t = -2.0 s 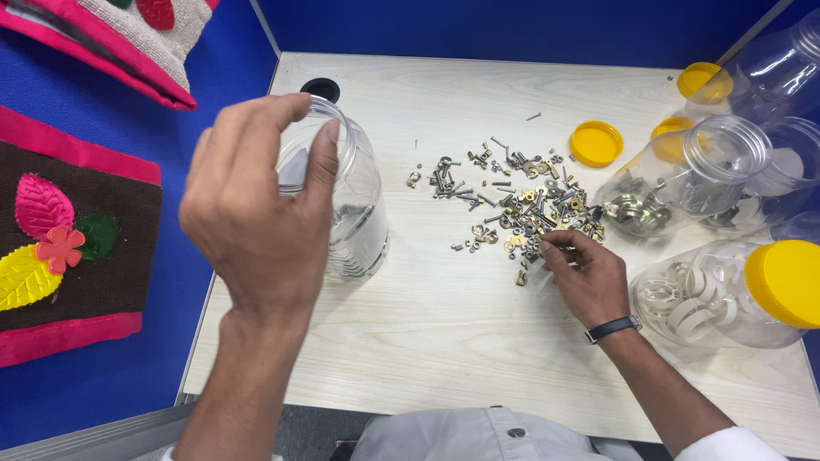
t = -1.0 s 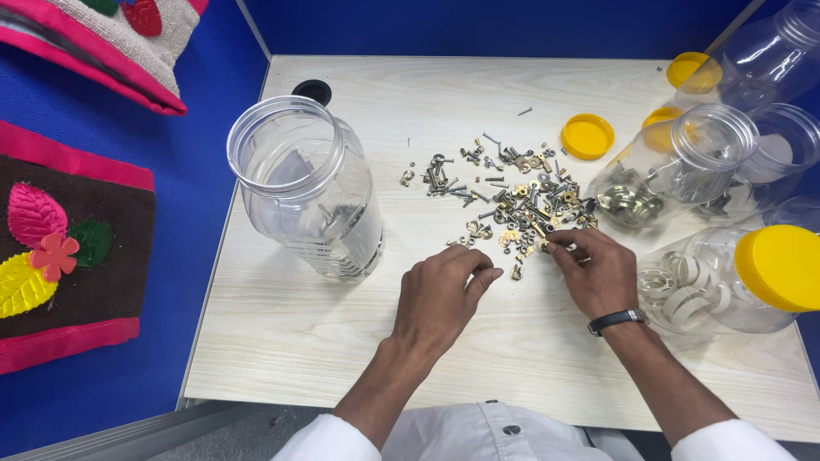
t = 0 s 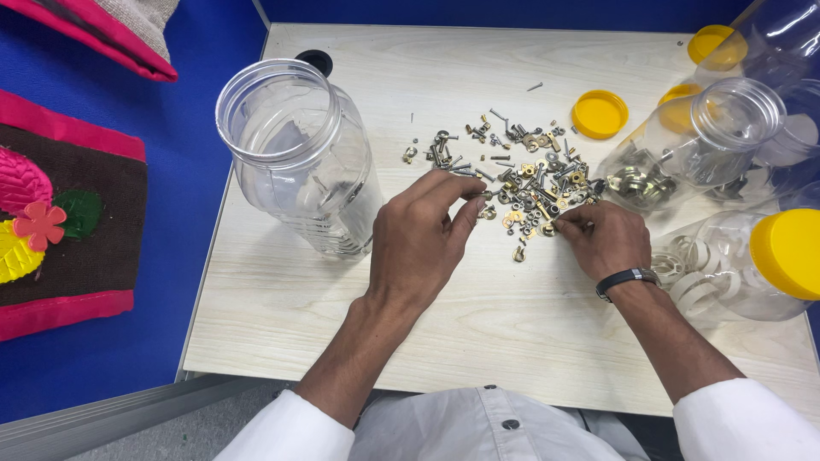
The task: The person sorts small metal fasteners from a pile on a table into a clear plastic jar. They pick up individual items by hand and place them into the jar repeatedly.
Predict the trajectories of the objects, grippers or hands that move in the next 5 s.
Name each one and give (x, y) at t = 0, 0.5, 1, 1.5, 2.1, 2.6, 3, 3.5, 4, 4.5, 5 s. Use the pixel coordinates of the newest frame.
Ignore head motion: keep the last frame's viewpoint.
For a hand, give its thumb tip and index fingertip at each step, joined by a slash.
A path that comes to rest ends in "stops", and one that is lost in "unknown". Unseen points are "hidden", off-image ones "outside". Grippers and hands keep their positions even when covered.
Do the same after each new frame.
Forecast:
metal screw with wide head: (486, 195) (498, 209) (501, 187) (499, 136) (301, 73) hidden hidden hidden hidden hidden hidden
small metal screw: hidden hidden hidden (567, 207) (548, 223) (554, 217) (496, 242) (491, 251) (489, 238) (486, 221) (440, 125)
left hand: (483, 205)/(481, 188) (493, 216)/(492, 202) (500, 196)/(497, 185) (492, 147)/(492, 133) (290, 68)/(282, 60) (304, 93)/(286, 75) (482, 251)/(486, 224) (486, 254)/(483, 247) (484, 242)/(480, 234) (485, 230)/(482, 218) (443, 138)/(438, 118)
right hand: (559, 227)/(564, 223) (570, 226)/(571, 216) (564, 213)/(568, 204) (574, 204)/(578, 199) (557, 229)/(553, 220) (562, 220)/(563, 212) (509, 241)/(503, 234) (503, 253)/(497, 251) (527, 235)/(527, 224) (522, 233)/(524, 227) (528, 222)/(531, 214)

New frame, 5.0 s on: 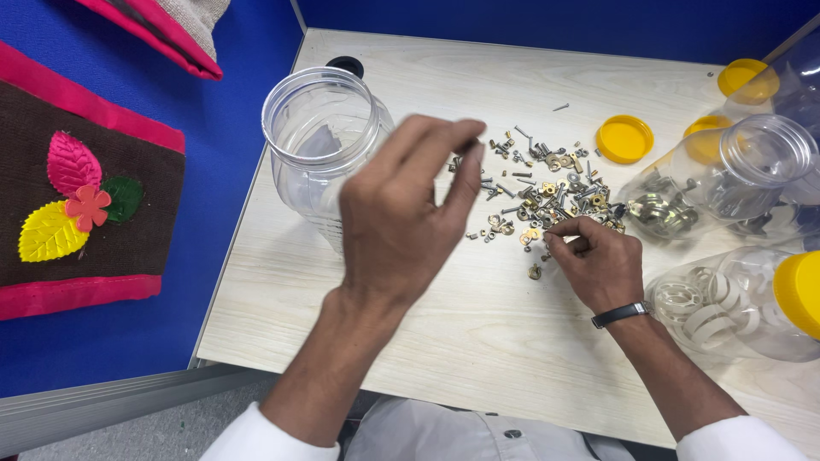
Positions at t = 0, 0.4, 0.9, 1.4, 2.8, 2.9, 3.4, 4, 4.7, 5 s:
small metal screw: (479, 138) (339, 89) hidden hidden hidden hidden hidden hidden hidden hidden
thin silver screw: (546, 233) (541, 239) (530, 246) (525, 249) (482, 156) (471, 125) hidden hidden hidden hidden
dark bolt with washer head: hidden hidden hidden hidden hidden hidden hidden (533, 212) (524, 227) (513, 221)
left hand: (481, 151)/(478, 132) (344, 90)/(337, 76) (442, 133)/(442, 107) (524, 263)/(520, 238) (494, 157)/(481, 147) (477, 133)/(462, 122) (343, 88)/(333, 105) (516, 180)/(508, 165) (521, 245)/(520, 231) (510, 235)/(506, 225)
right hand: (550, 239)/(554, 232) (547, 248)/(546, 237) (537, 256)/(537, 242) (534, 249)/(526, 245) (523, 192)/(536, 188) (525, 191)/(535, 191) (547, 199)/(555, 200) (549, 214)/(551, 202) (533, 225)/(526, 206) (526, 216)/(521, 207)

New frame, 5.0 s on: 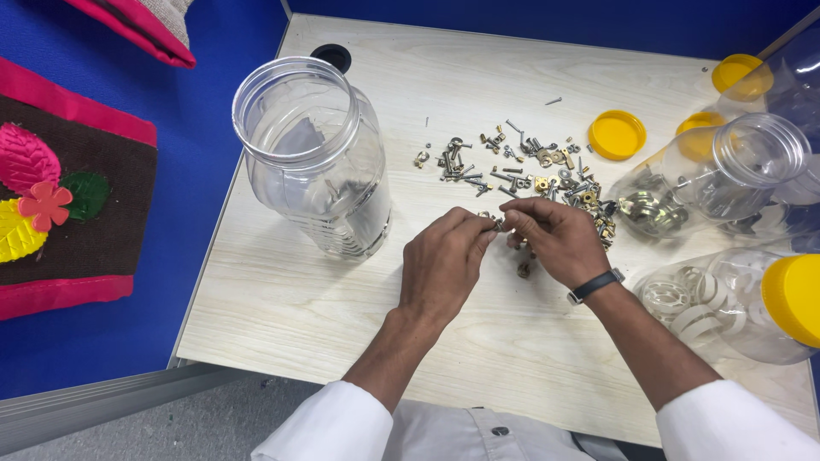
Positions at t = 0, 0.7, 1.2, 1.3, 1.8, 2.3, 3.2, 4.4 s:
dark bolt with washer head: (497, 224) (485, 214) (351, 82) (325, 75) hidden hidden hidden hidden
short silver bolt: hidden hidden (521, 201) (523, 209) (520, 214) (514, 225) (481, 193) hidden
left hand: (493, 239)/(490, 228) (478, 227)/(473, 213) (350, 93)/(329, 92) (324, 86)/(306, 85) (344, 87)/(321, 71) (513, 244)/(504, 217) (485, 205)/(487, 185) (302, 94)/(289, 86)
right hand: (510, 218)/(505, 208) (501, 193)/(507, 188) (525, 203)/(532, 200) (528, 204)/(532, 202) (530, 223)/(525, 212) (525, 223)/(519, 225) (541, 201)/(538, 192) (523, 242)/(519, 232)

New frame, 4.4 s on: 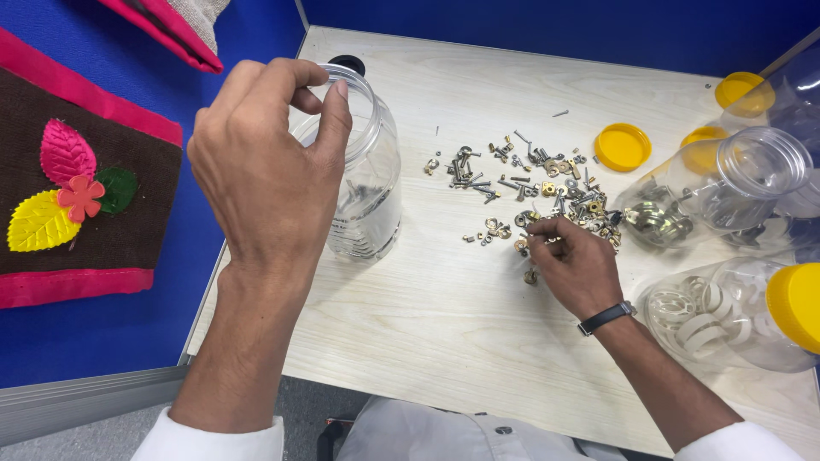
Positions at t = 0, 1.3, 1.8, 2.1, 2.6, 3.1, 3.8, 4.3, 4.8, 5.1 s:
small steel screw: (527, 233) (518, 229) (506, 221) (505, 218) (480, 159) (336, 105) hidden hidden hidden hidden
long silver screw: hidden hidden hidden hidden (552, 204) (546, 226) (519, 244) (518, 239) (523, 246) (517, 247)
left hand: (333, 86)/(322, 79) (517, 238)/(513, 230) (502, 233)/(499, 226) (502, 228)/(499, 220) (472, 175)/(474, 163) (331, 96)/(324, 89) (525, 265)/(516, 213) (518, 245)/(512, 238) (515, 251)/(508, 244) (512, 252)/(506, 244)
right hand: (533, 241)/(529, 232) (558, 204)/(563, 200) (555, 197)/(565, 199) (559, 189)/(567, 192) (554, 215)/(554, 205) (551, 239)/(551, 230) (528, 254)/(525, 246) (548, 235)/(551, 225) (570, 202)/(570, 194) (567, 202)/(568, 197)

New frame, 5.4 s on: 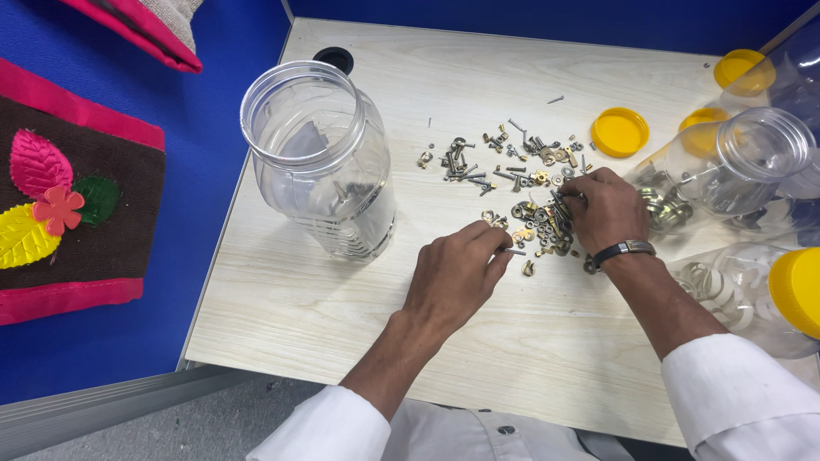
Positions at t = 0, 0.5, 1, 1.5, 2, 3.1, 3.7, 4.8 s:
long silver screw: (516, 252) (508, 204) (381, 102) (308, 107) hidden hidden hidden hidden
silver machine screw: hidden hidden (547, 211) (534, 228) (496, 254) (491, 228) (510, 196) (309, 79)
left hand: (510, 257)/(505, 248) (502, 208)/(501, 197) (378, 110)/(371, 104) (309, 111)/(304, 104) (484, 260)/(486, 237) (488, 232)/(484, 226) (509, 203)/(507, 193) (304, 86)/(295, 86)
right hand: (566, 199)/(564, 192) (558, 195)/(570, 187) (551, 215)/(553, 204) (538, 235)/(545, 228) (509, 259)/(507, 251) (582, 215)/(572, 203) (580, 202)/(579, 204) (542, 240)/(540, 226)

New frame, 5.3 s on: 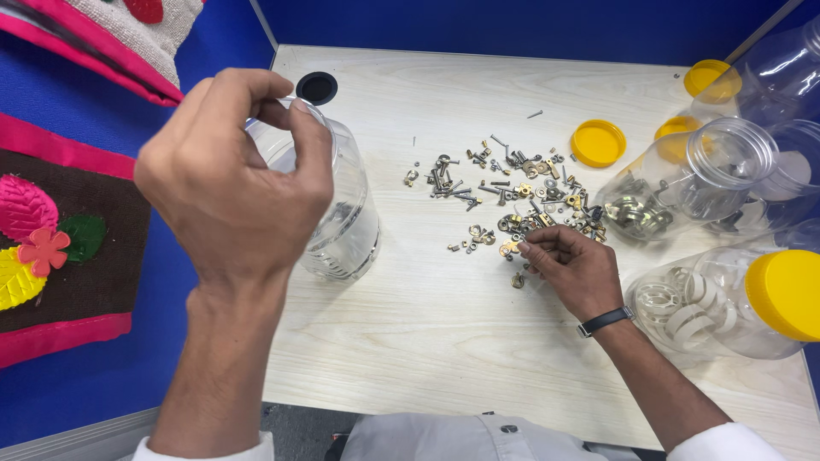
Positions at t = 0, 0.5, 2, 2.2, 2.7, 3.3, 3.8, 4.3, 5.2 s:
small dark screw: (521, 242) (511, 232) (497, 212) (495, 197) (320, 116) hidden hidden hidden hidden
slim steel screw: hidden hidden hidden hidden (530, 224) (514, 245) (502, 252) (508, 260) (494, 242)
left hand: (288, 109)/(281, 102) (512, 240)/(513, 212) (496, 223)/(497, 209) (489, 206)/(496, 191) (334, 105)/(325, 95) (299, 132)/(262, 83) (498, 255)/(493, 224) (510, 269)/(504, 262) (494, 249)/(495, 238)
right hand: (525, 250)/(527, 242) (518, 236)/(511, 235) (549, 206)/(552, 206) (544, 216)/(542, 208) (537, 231)/(531, 227) (518, 253)/(520, 248) (520, 257)/(514, 250) (549, 249)/(549, 250) (566, 221)/(568, 226)

